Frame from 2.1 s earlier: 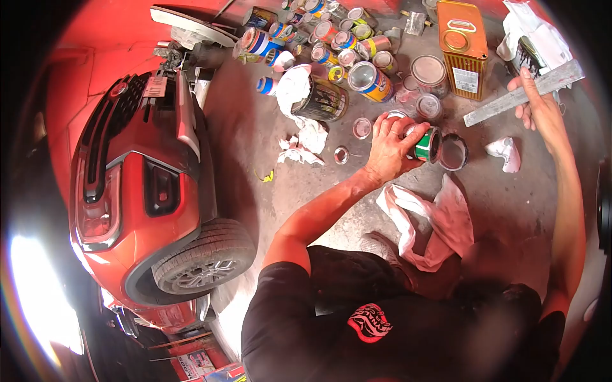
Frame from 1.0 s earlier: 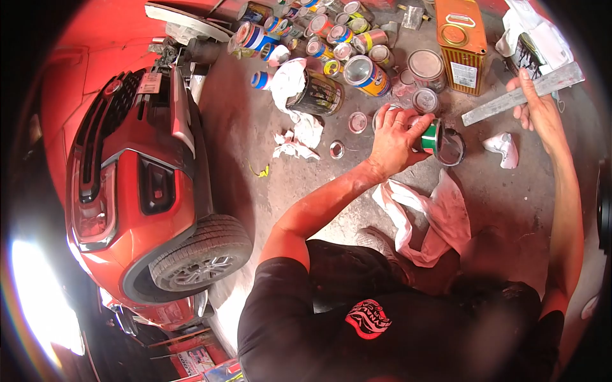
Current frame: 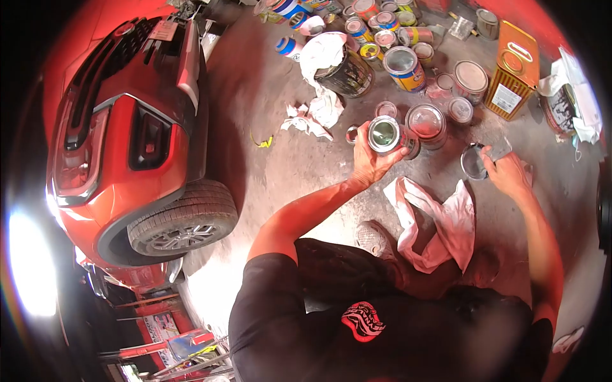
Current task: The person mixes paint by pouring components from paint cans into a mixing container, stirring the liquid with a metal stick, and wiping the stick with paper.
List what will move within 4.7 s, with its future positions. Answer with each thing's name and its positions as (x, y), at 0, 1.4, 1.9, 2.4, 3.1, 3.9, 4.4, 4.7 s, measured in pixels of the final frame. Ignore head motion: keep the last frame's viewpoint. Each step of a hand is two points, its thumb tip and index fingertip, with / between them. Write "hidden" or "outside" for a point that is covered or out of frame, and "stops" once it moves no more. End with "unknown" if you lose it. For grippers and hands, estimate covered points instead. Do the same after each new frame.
flat metal stirring stick: (495, 153) (500, 140) (543, 159) (551, 180) (530, 201) (537, 185) (527, 192) (527, 190)
round mixing cup: (475, 161) (479, 166) (507, 167) (518, 186) (501, 219) (505, 192) (498, 223) (497, 224)
orange rectangular tin: (513, 70) (513, 70) (519, 71) (536, 111) (529, 139) (530, 127) (525, 141) (523, 141)
left hand: (406, 151)/(371, 122) (450, 139)/(444, 126) (546, 75)/(504, 19) (546, 136)/(541, 74) (525, 193)/(529, 155) (539, 156)/(532, 96) (520, 193)/(515, 154) (518, 194)/(511, 155)
right hand: (484, 157)/(484, 151) (489, 155)/(489, 149) (520, 166)/(519, 170) (529, 188)/(526, 177) (510, 209)/(511, 205) (515, 195)/(515, 188) (507, 207)/(506, 208) (507, 208)/(505, 210)

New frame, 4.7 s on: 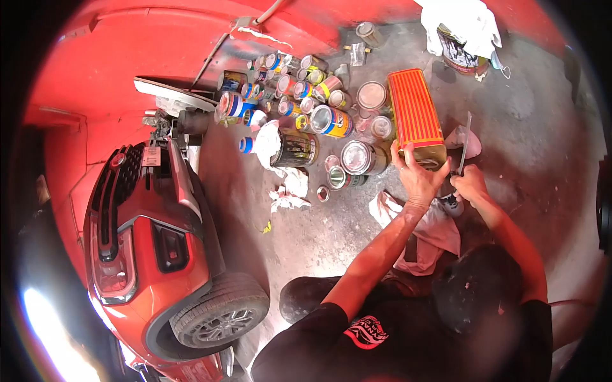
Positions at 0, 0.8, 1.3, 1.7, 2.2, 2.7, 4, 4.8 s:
flat metal stirring stick: (465, 149) (464, 137) (426, 70) (245, 119) (257, 166) (271, 159) (264, 152) (258, 145)
round mixing cup: (449, 198) (430, 163) (404, 144) (290, 182) (319, 181) (322, 176) (324, 175) (329, 169)
orange rectangular tin: (417, 117) (388, 69) (341, 66) stops
left hand: (448, 160)/(406, 139) (405, 53)/(358, 38) (327, 101)/(334, 93) (332, 194)/(299, 153) (338, 202)/(306, 168) (342, 192)/(307, 162) (344, 191)/(316, 160) (350, 190)/(313, 158)
right hand: (455, 177)/(456, 180) (442, 155)/(438, 146) (402, 118)/(399, 113) (256, 172)/(263, 162) (267, 193)/(278, 189) (268, 181)/(272, 174) (259, 175)/(275, 166) (256, 169)/(270, 164)

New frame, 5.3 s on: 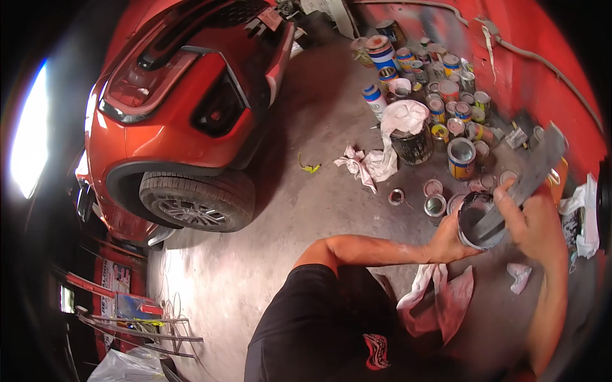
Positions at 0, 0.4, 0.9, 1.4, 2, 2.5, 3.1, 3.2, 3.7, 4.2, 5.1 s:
flat metal stirring stick: (521, 189) (524, 185) (526, 184) (525, 193) (514, 204) (515, 195) (512, 189) (511, 187) (511, 195) (513, 194) (517, 175)
round mixing cup: (482, 221) (478, 222) (477, 224) (484, 226) (486, 216) (477, 224) (474, 221) (474, 221) (476, 228) (478, 233) (475, 216)
left hand: (482, 252)/(482, 204) (487, 254)/(485, 205) (484, 252)/(488, 210) (485, 251)/(486, 204) (480, 248)/(475, 197) (481, 253)/(484, 203) (481, 256)/(485, 210) (482, 255)/(485, 214) (485, 258)/(489, 214) (483, 258)/(489, 215) (485, 246)/(482, 203)
right hand: (501, 194)/(503, 198) (505, 194)/(504, 198) (504, 199)/(504, 200) (505, 203)/(506, 201) (493, 202)/(497, 203) (488, 205)/(495, 200) (491, 207)/(495, 206) (491, 212)/(498, 212) (489, 209)/(489, 204) (487, 219)/(485, 211) (496, 184)/(501, 192)

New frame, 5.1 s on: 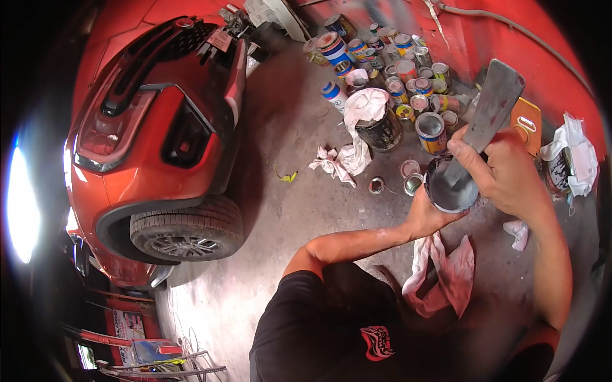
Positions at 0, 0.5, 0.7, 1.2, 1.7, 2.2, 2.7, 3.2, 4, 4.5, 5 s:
flat metal stirring stick: (479, 132) (476, 145) (476, 137) (479, 139) (478, 146) (480, 144) (481, 144) (478, 142) (475, 147) stops
right hand: (458, 146)/(467, 153) (456, 161)/(466, 168) (456, 154)/(465, 163) (460, 160)/(465, 165) (461, 166)/(467, 169) (459, 163)/(465, 164) (459, 164)/(465, 166) (457, 165)/(462, 168) (454, 170)/(460, 167) (458, 162)/(465, 163) (455, 167)/(462, 166)

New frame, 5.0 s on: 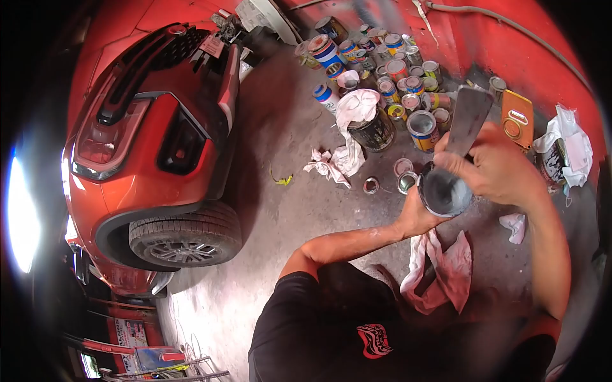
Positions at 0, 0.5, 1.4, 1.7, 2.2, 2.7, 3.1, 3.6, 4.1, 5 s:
flat metal stirring stick: (460, 143) (465, 132) (477, 120) (474, 136) (494, 172) (503, 164) (505, 170) stops
round mixing cup: (446, 190) (446, 189) (446, 184) (451, 190) (477, 207) (491, 198) stops
left hand: (462, 212)/(449, 172) (461, 213)/(449, 173) (459, 211)/(446, 170) (459, 215)/(448, 172) (465, 227)/(460, 192) (455, 240)/(454, 221) (457, 241)/(458, 223) (456, 229)/(453, 211) (457, 222)/(456, 204) outside
right hand: (441, 162)/(449, 161) (444, 157)/(452, 160) (453, 139)/(463, 146) (459, 158)/(458, 152) (483, 189)/(482, 187) (495, 181)/(494, 175) (508, 188)/(507, 179) (526, 233)/(528, 221) (516, 242)/(522, 224) unknown

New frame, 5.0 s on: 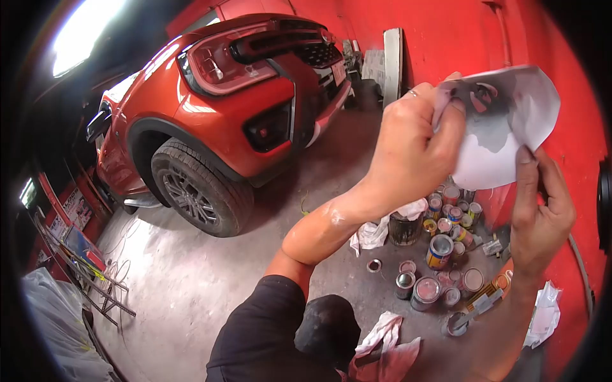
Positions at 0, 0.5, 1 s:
white paper paint strainer: (495, 124) (484, 147) (499, 302)
left hand: (456, 114)/(463, 110) (466, 140)/(472, 147) (471, 309)/(491, 281)
right hand: (524, 158)/(530, 143) (526, 181)/(530, 165) (508, 323)/(518, 303)

